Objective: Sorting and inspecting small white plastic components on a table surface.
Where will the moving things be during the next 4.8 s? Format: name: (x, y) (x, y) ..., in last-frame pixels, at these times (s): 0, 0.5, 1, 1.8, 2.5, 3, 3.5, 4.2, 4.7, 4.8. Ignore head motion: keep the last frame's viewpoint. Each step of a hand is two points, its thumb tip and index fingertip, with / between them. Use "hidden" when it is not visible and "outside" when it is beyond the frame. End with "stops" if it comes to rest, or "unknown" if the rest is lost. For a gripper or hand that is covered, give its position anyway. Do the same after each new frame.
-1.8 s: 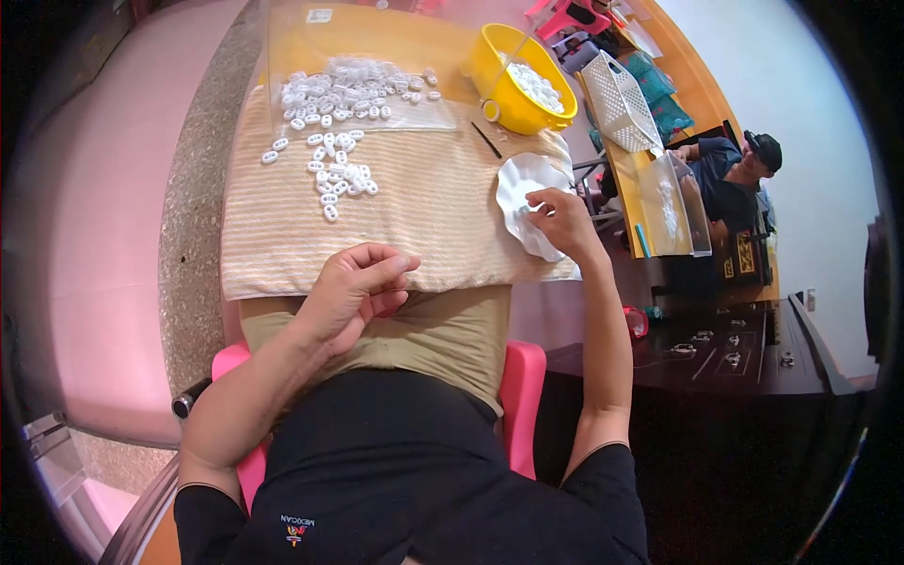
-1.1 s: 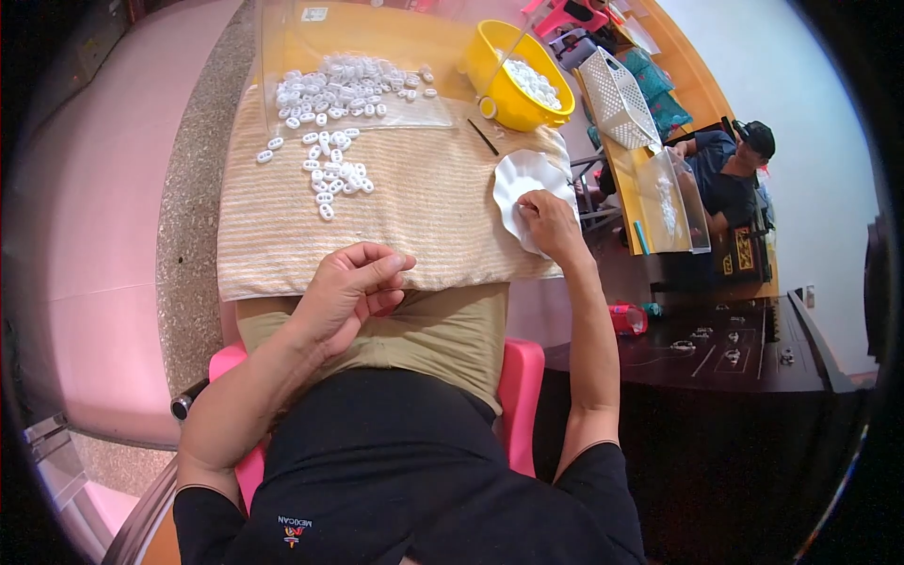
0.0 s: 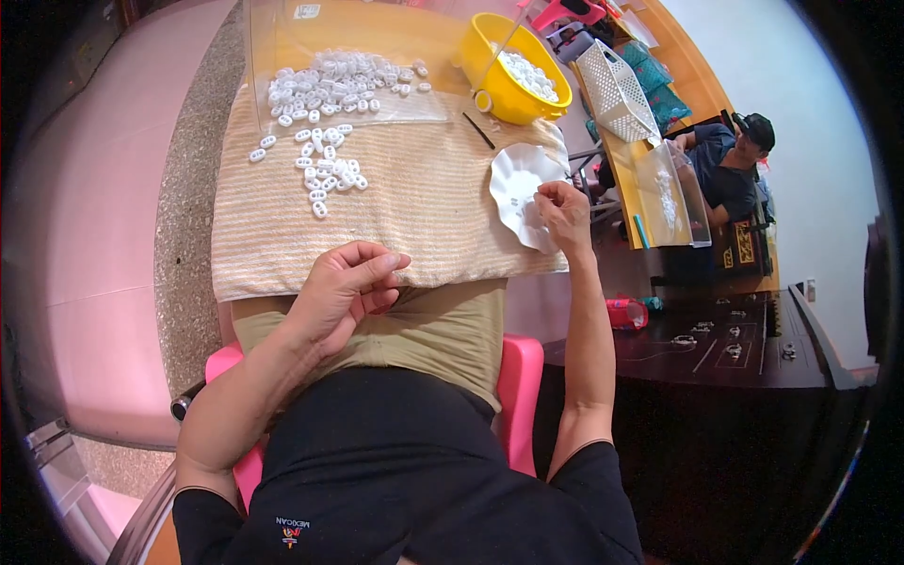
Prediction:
right hand: (540, 196)/(539, 193) (535, 201)/(536, 198) (395, 188)/(393, 175) (386, 193)/(377, 179) (371, 161)/(344, 153) (361, 150)/(347, 147) (347, 141)/(330, 141) (331, 96)/(323, 90) (309, 93)/(304, 78) (308, 92)/(304, 81)

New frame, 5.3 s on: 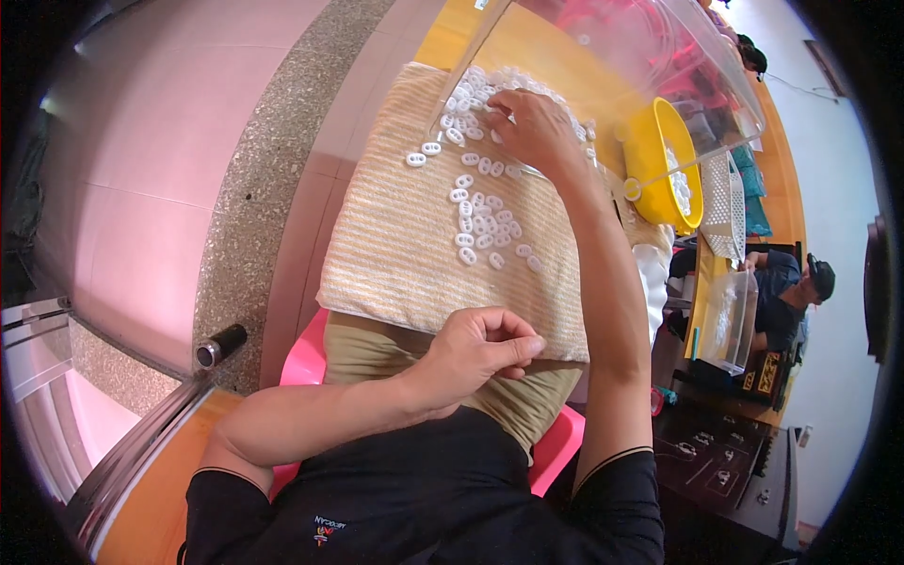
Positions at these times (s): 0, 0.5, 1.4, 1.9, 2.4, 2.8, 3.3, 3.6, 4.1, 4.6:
small translucent plastic insert: hidden hidden hidden hidden hidden (538, 142) (532, 229) (523, 309) (525, 328) (526, 339)
left hand: (537, 346)/(537, 345) (536, 346)/(535, 344) (537, 346)/(535, 345) (539, 347)/(537, 348) (536, 344)/(535, 345) (535, 342)/(535, 344) (518, 300)/(515, 281) (520, 318)/(523, 304) (523, 332)/(524, 318) (524, 343)/(526, 329)
right hand: (496, 117)/(497, 105) (502, 132)/(508, 117) (541, 140)/(542, 131) (532, 136)/(533, 128) (533, 146)/(531, 140) (546, 145)/(541, 138) (527, 286)/(521, 274) (533, 312)/(529, 297) (626, 308)/(629, 301) (630, 307)/(633, 297)

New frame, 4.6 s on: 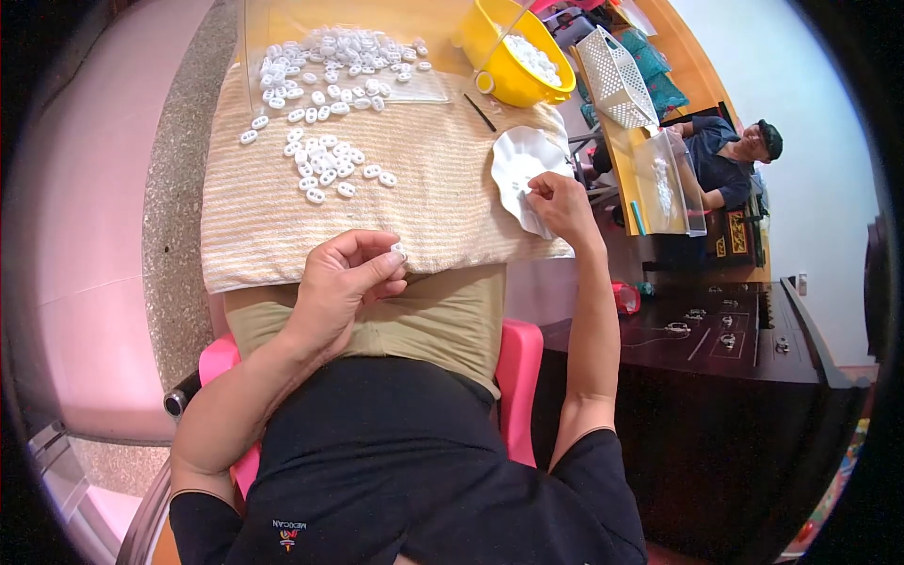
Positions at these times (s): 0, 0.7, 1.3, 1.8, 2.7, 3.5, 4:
tiny metal spring: hidden (538, 187) (441, 237) (410, 251) stops
right hand: (534, 196)/(535, 186) (540, 192)/(537, 185) (447, 238)/(442, 233) (414, 257)/(410, 254) (418, 256)/(411, 255) (413, 260)/(410, 263) (411, 251)/(403, 254)

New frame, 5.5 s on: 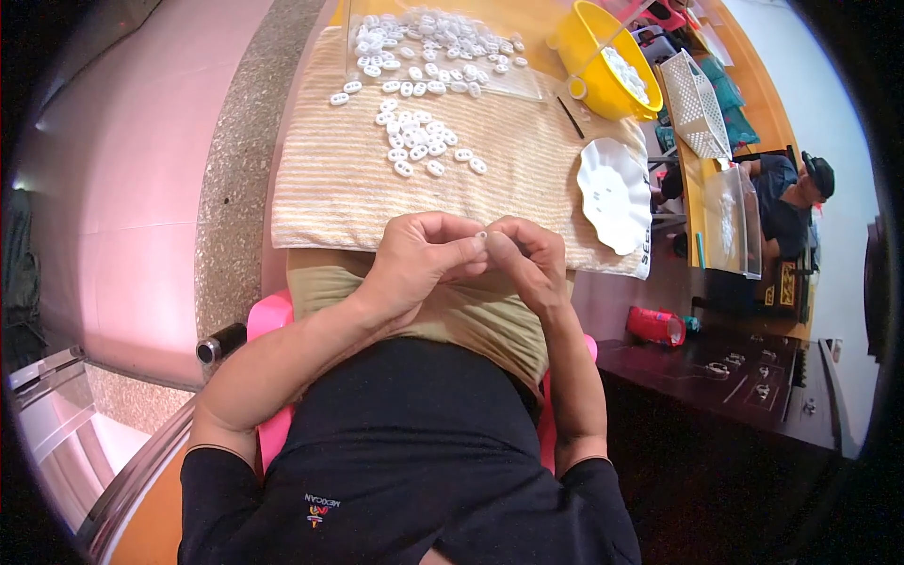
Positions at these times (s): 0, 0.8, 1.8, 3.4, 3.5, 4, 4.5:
white oval two-hole plastic shell: (463, 155) (463, 155) hidden (480, 207) (479, 208) (475, 211) (473, 212)
small translucent plastic insert: (482, 237) (480, 233) (474, 229) hidden (461, 218) stops
right hand: (494, 236)/(484, 243) (505, 236)/(498, 229) (476, 169)/(475, 157) (484, 228)/(476, 202) (484, 229)/(475, 203) (481, 233)/(471, 207) (477, 238)/(467, 209)

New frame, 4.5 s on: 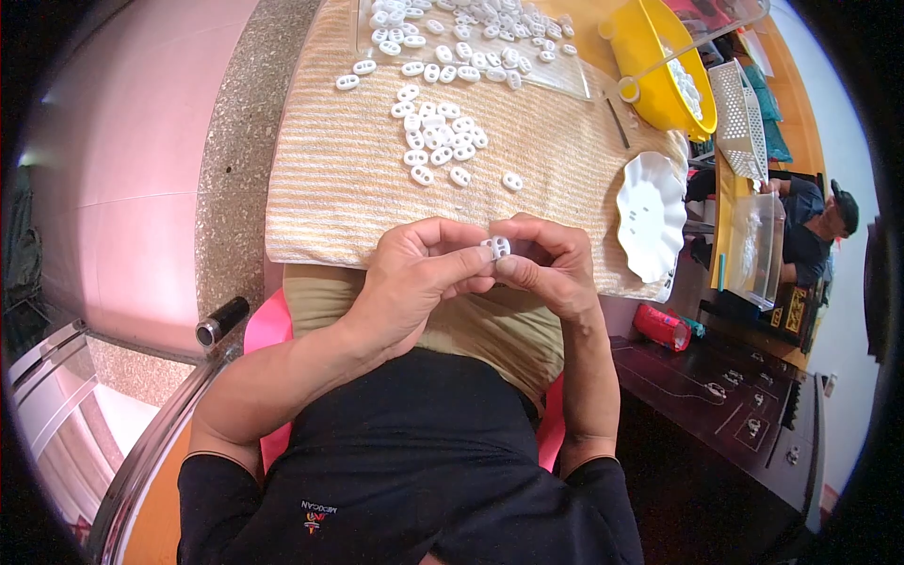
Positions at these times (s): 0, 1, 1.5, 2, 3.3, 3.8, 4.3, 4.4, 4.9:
white oval two-hole plastic shell: (501, 247) (520, 264) (517, 280) (517, 278) hidden hidden hidden hidden hidden
small translucent plastic insert: (489, 247) (504, 254) (505, 262) (504, 258) hidden hidden hidden hidden hidden
left hand: (483, 249)/(486, 239) (496, 257)/(492, 252) (499, 265)/(490, 266) (499, 266)/(490, 263) (499, 263)/(503, 254) (499, 264)/(501, 256) (503, 267)/(503, 257) stops
right hand: (502, 266)/(493, 231) (517, 281)/(508, 239) (509, 288)/(502, 248) (505, 280)/(504, 244) (562, 182)/(560, 164) (513, 184)/(511, 164) (489, 142)/(485, 121) (502, 115)/(500, 96) (501, 68)/(500, 61)

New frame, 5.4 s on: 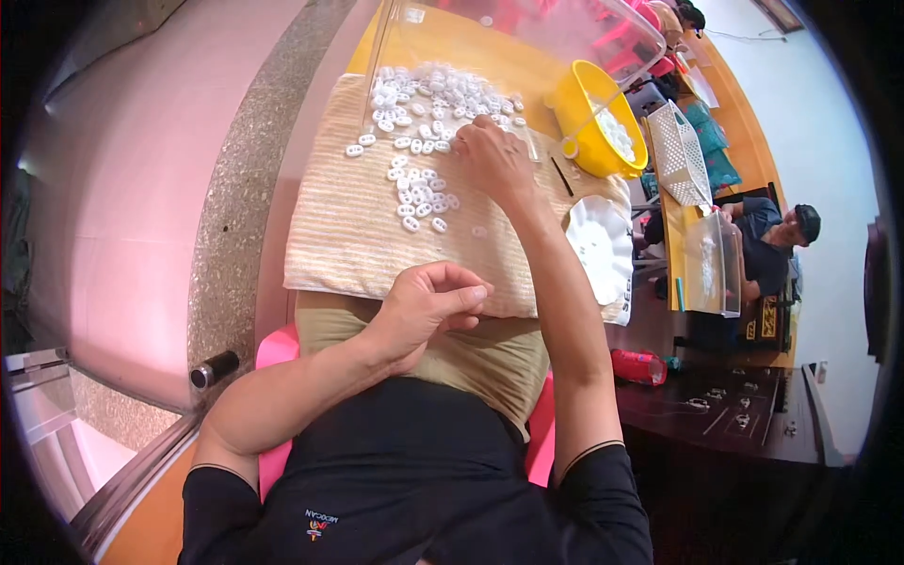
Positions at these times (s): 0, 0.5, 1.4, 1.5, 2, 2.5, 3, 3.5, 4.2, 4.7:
small translucent plastic insert: hidden (459, 243) (475, 287) (474, 288) (476, 292) stops
tiny metal spring: hidden hidden hidden hidden hidden hidden (532, 289) (488, 293) stops
left hand: (480, 291)/(479, 287) (450, 253)/(454, 243) (468, 282)/(472, 274) (469, 285)/(473, 276) (473, 292)/(479, 283) (473, 296)/(477, 286) (474, 293)/(477, 284) (476, 296)/(482, 285) stops
right hand: (465, 145)/(466, 147) (470, 234)/(472, 226) (523, 286)/(523, 275) (561, 267)/(562, 259) (600, 244)/(600, 234) (599, 251)/(596, 247) (542, 280)/(539, 275) (496, 296)/(490, 291) (489, 298)/(484, 295) (488, 299)/(482, 300)

